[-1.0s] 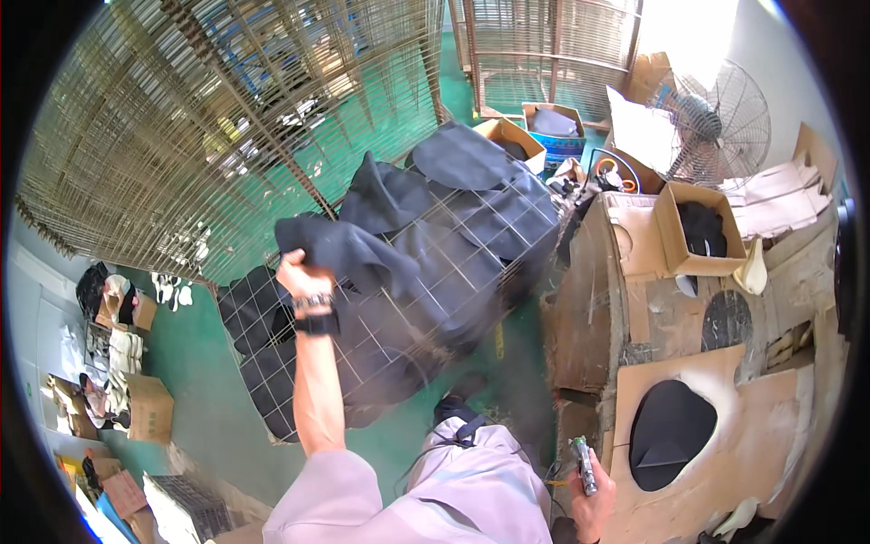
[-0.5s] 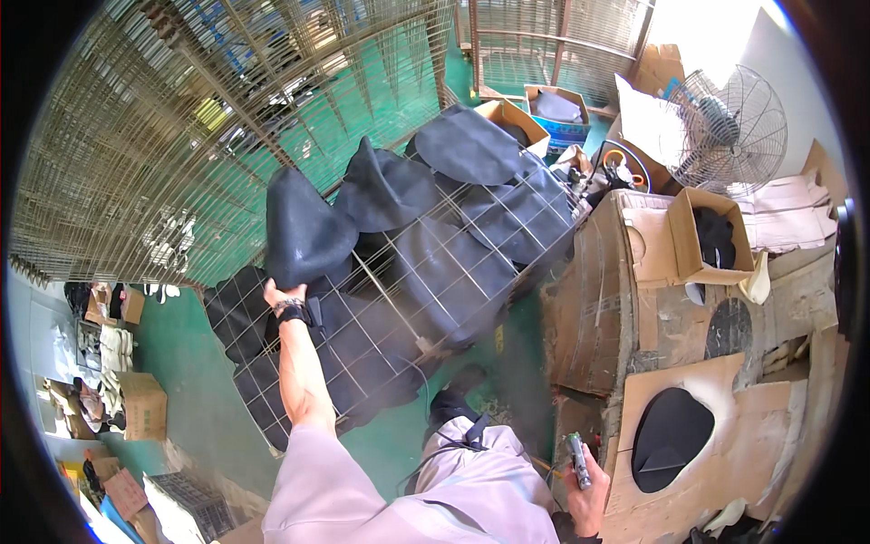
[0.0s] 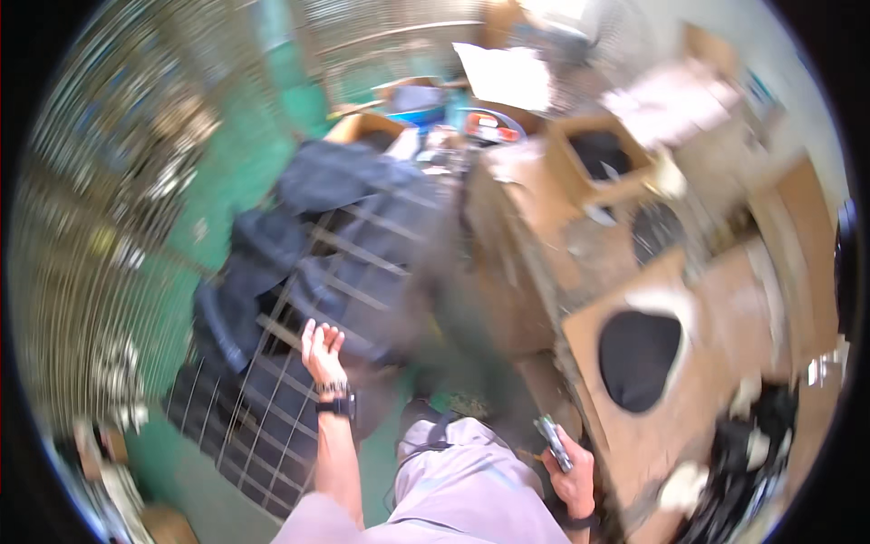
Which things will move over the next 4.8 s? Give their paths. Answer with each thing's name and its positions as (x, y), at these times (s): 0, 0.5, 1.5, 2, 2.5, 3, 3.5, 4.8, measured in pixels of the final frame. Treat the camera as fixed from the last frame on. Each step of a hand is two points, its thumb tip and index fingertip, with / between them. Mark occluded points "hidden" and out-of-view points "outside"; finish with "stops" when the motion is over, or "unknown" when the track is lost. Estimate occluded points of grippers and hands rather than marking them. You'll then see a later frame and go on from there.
metal glue spray gun: (553, 442) (614, 513) (621, 526) (635, 524) (641, 506) (625, 523) (650, 516) (632, 521)
left hand: (320, 330)/(314, 322) (474, 382)/(477, 372) (590, 372)/(602, 365) (586, 372)/(595, 365) (540, 365)/(544, 356) (456, 369)/(452, 365) (474, 359)/(470, 354) (465, 365)/(462, 359)
right hand: (548, 456)/(558, 429) (597, 519)/(629, 503) (606, 531)/(637, 520) (622, 526)/(650, 516) (625, 514)/(656, 495) (611, 531)/(640, 515) (639, 519)/(663, 509) (620, 526)/(649, 509)

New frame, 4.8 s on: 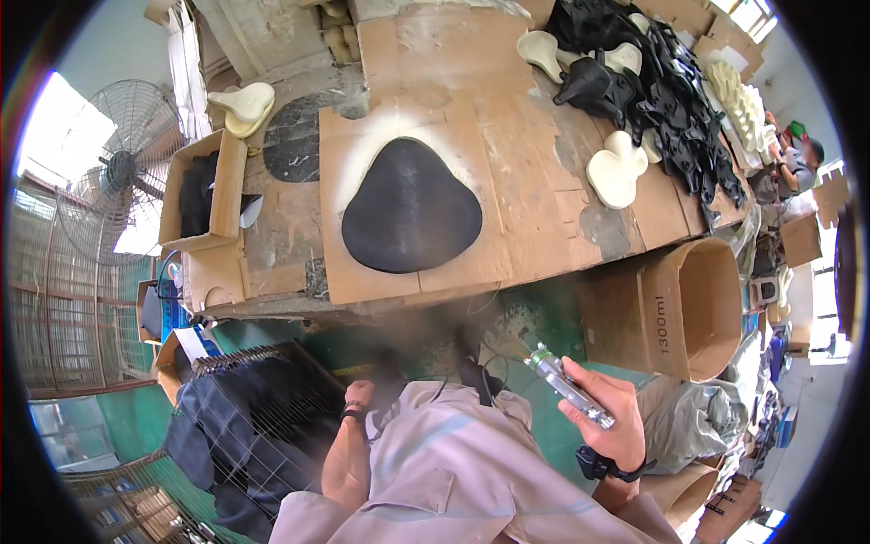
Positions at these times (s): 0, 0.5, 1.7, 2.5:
black saddle cover: (409, 211) (409, 211) (411, 210) (280, 373)
metal glue spray gun: (568, 386) (599, 368) (593, 362) (532, 329)
left hand: (371, 385)/(367, 383) (362, 356)/(358, 352) (361, 232)/(359, 227) (249, 465)/(240, 434)
right hand: (565, 402)/(571, 355) (586, 388)/(598, 343) (585, 377)/(596, 337) (545, 347)/(522, 309)

